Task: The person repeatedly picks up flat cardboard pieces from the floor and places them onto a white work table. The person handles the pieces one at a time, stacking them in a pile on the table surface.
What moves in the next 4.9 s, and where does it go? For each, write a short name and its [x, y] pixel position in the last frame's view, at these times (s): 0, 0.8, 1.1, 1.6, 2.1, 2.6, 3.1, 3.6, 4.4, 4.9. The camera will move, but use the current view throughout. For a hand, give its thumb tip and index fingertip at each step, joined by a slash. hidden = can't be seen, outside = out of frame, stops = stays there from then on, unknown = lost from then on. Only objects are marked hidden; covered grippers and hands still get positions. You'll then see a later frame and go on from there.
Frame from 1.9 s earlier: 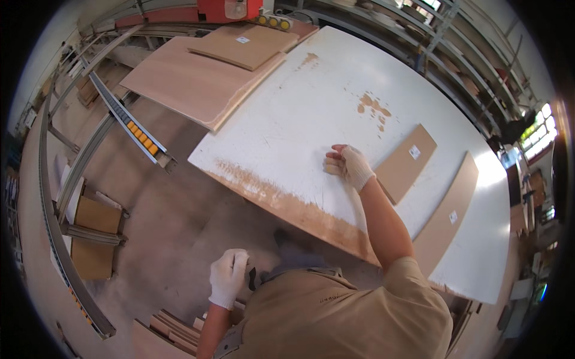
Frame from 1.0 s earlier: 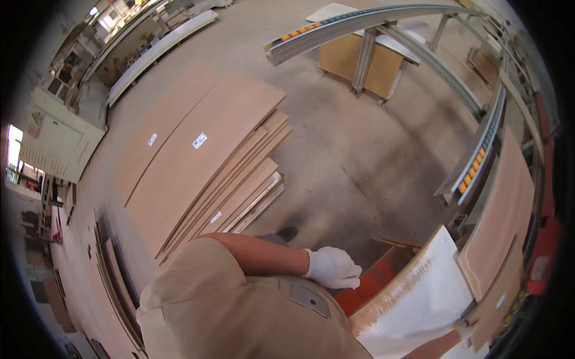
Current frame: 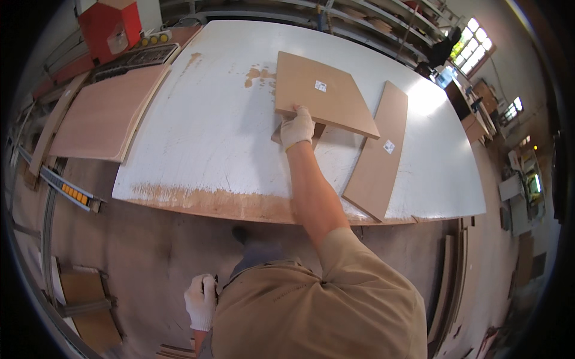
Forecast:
large brown labelled board: [56, 118] [56, 118] [56, 118] [81, 123] [83, 158] [124, 196] [133, 344] outside stops
left hand: [208, 278]/[211, 279] [167, 254]/[167, 251] [101, 226]/[103, 225] [62, 188]/[65, 204] [85, 195]/[95, 212] [107, 269]/[120, 281] outside outside [229, 350]/[243, 345] [126, 272]/[124, 274]
right hand: [298, 105]/[301, 104] [213, 148]/[211, 140] [209, 134]/[206, 129] [207, 132]/[204, 128] [192, 81]/[192, 81] [217, 55]/[212, 59] [192, 93]/[175, 97] [198, 319]/[189, 318] [215, 260]/[213, 255] [186, 155]/[181, 155]

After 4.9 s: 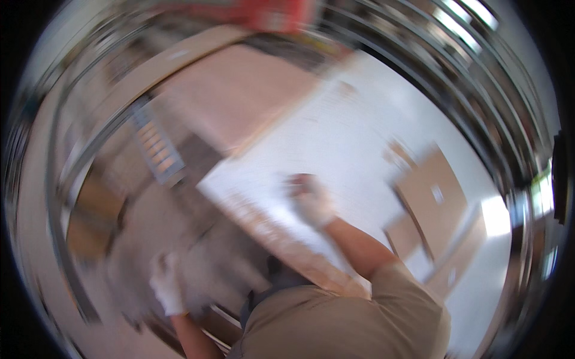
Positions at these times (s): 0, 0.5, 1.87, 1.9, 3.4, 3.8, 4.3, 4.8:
small squarish brown board: [433, 199] [433, 199] [433, 199] [433, 199] [433, 199] [433, 199] [422, 198] [412, 169]
large brown labelled board: [162, 65] [202, 67] [178, 218] [171, 227] outside stops
left hand: [169, 257]/[162, 253] [110, 137]/[112, 143] [148, 297]/[153, 291] [147, 303]/[149, 295] outside outside [369, 230]/[361, 219] [398, 207]/[393, 200]
right hand: [297, 189]/[291, 184] [278, 195]/[274, 189] [309, 113]/[293, 112] [310, 119]/[293, 116] [263, 355]/[260, 352] [326, 236]/[321, 219] [451, 215]/[447, 217] [450, 203]/[445, 193]

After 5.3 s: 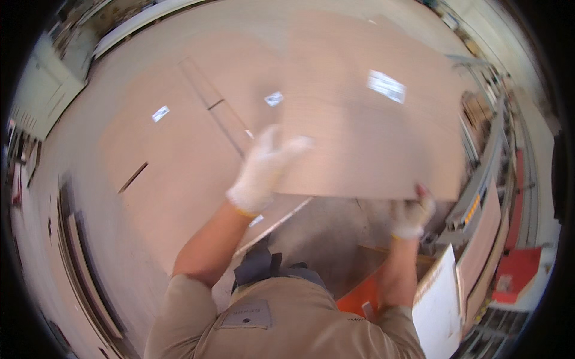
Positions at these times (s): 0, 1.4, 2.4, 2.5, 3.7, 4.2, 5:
small squarish brown board: [370, 112] [307, 124] [307, 124] [307, 124] hidden hidden hidden
large brown labelled board: [498, 276] [498, 276] [419, 295] [409, 280] [242, 146] stops
left hand: [305, 144]/[305, 139] [246, 133]/[239, 123] [442, 261]/[439, 268] [432, 236]/[434, 242] [126, 191]/[126, 192] [358, 258]/[370, 241] [425, 338]/[429, 330]
right hand: [420, 186]/[418, 169] [427, 328]/[429, 325] [438, 341]/[437, 330] [443, 327]/[444, 315] [267, 226]/[267, 224] outside/[334, 358] outside

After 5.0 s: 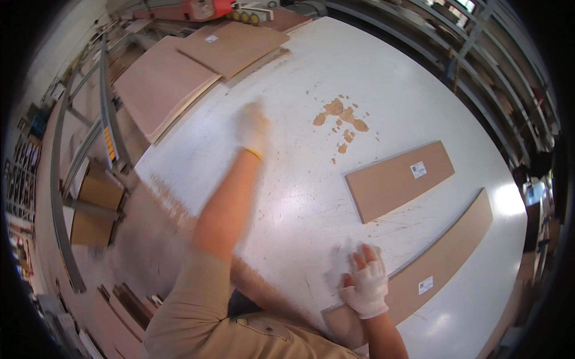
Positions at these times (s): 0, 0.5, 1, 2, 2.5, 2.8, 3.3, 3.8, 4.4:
medium brown labelled board: [232, 47] [227, 56] [193, 158] outside outside outside hidden hidden hidden
large brown labelled board: hidden hidden hidden hidden hidden hidden [202, 41] [202, 41] [252, 59]
left hand: [276, 110]/[267, 106] [225, 86]/[228, 86] [145, 233]/[151, 229] outside outside outside [108, 321]/[100, 319] [228, 128]/[231, 132] [279, 93]/[282, 94]
right hand: [348, 278]/[355, 258] [324, 206]/[331, 188] [259, 136]/[250, 136] [151, 353]/[144, 347] outside outside [319, 266]/[318, 245] [356, 275]/[361, 257] [362, 287]/[367, 269]

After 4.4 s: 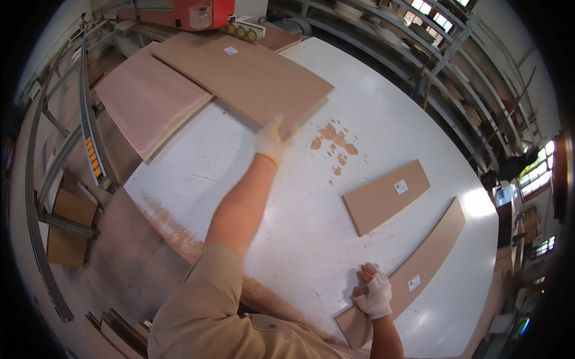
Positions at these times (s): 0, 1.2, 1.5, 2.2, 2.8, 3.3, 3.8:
large brown labelled board: [247, 76] [161, 299] outside outside stops
long narrow brown board: [413, 274] [413, 274] [413, 274] [413, 274] [413, 274] [413, 274] [399, 280]
left hand: [277, 114]/[277, 115] outside outside outside [263, 320]/[260, 318] [256, 334]/[250, 331] [377, 300]/[375, 281]
right hand: [358, 291]/[360, 276] [207, 234]/[179, 218] [152, 333]/[144, 326] outside [339, 309]/[338, 305] [311, 268]/[315, 265] [336, 351]/[338, 343]

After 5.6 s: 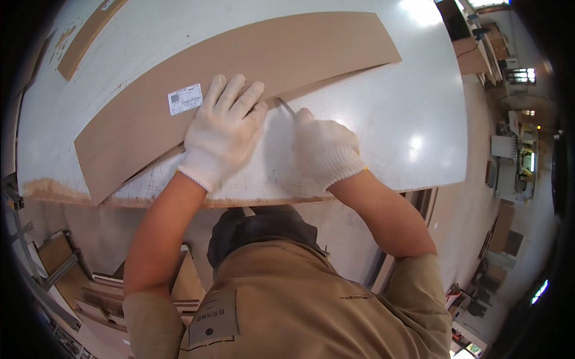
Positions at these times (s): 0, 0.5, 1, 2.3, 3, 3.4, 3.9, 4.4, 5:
long brown labelled board: hidden hidden hidden hidden hidden [122, 353] outside [126, 357] [56, 140]
long narrow brown board: [225, 81] [216, 97] [165, 121] hidden hidden hidden hidden hidden hidden
utility knife: [290, 112] [288, 152] [327, 175] hidden hidden hidden hidden hidden [250, 181]
left hand: [256, 123]/[260, 105] [253, 114]/[258, 98] [237, 128]/[241, 104] [47, 165]/[42, 165] unknown
right hand: [308, 144]/[311, 132] [300, 144]/[304, 128] [353, 104]/[361, 84] [62, 38]/[59, 41] unknown

